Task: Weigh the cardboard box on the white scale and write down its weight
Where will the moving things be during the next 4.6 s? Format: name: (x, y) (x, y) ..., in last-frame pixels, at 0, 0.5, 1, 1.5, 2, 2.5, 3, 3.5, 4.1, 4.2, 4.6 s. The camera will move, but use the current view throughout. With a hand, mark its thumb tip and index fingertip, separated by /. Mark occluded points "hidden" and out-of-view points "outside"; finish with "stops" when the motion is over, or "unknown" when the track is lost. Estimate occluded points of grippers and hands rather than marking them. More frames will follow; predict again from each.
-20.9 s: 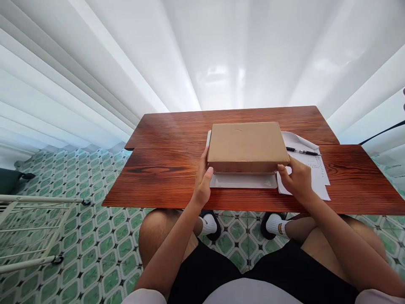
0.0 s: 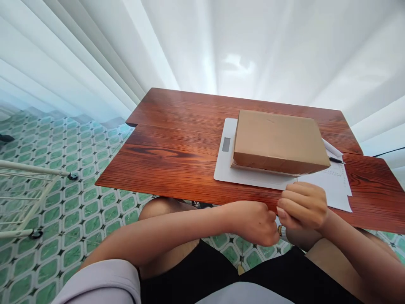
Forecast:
brown cardboard box: (280, 142) (280, 142) (280, 142) (276, 143) (276, 143) (278, 144) (268, 134) (233, 122) (189, 121) (185, 122) (180, 128)
left hand: (270, 228)/(261, 232) (260, 162)/(255, 172) (222, 133)/(226, 142) (239, 132)/(233, 117) (245, 138)/(235, 119) (245, 138)/(237, 119) (229, 131)/(225, 109) (189, 122)/(184, 98) (143, 122)/(135, 100) (140, 122)/(133, 102) (137, 127)/(132, 109)
right hand: (278, 207)/(288, 216) (357, 155)/(351, 179) unknown

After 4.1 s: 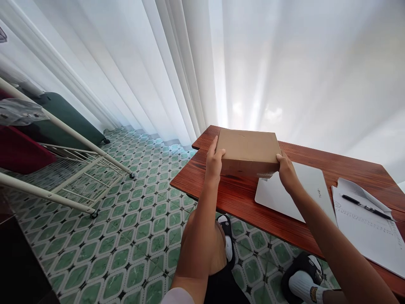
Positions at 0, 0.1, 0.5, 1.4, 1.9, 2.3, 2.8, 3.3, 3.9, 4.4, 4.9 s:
brown cardboard box: (248, 153) (245, 153) (238, 156) (237, 160) stops
black pen: (367, 208) (367, 208) (367, 208) (367, 208) (367, 208) (367, 208) (367, 208) (367, 208) (367, 208) (357, 202) (384, 191)
left hand: (223, 149)/(217, 136) (220, 149)/(215, 137) (215, 151)/(211, 140) (215, 154)/(211, 145) (215, 157)/(211, 146) (216, 158)/(210, 145) (229, 151)/(229, 138) (272, 178)/(285, 174) (317, 228)/(329, 236) (396, 298)/outside (378, 281)/(391, 285)
right hand: (279, 154)/(268, 149) (274, 154)/(264, 150) (265, 156)/(256, 154) (261, 157)/(254, 154) (260, 160)/(255, 153) (259, 160)/(256, 152) (291, 162)/(287, 154) (352, 185)/(340, 185) (368, 203)/(363, 197) (366, 205)/(361, 203) (384, 201)/(386, 197)

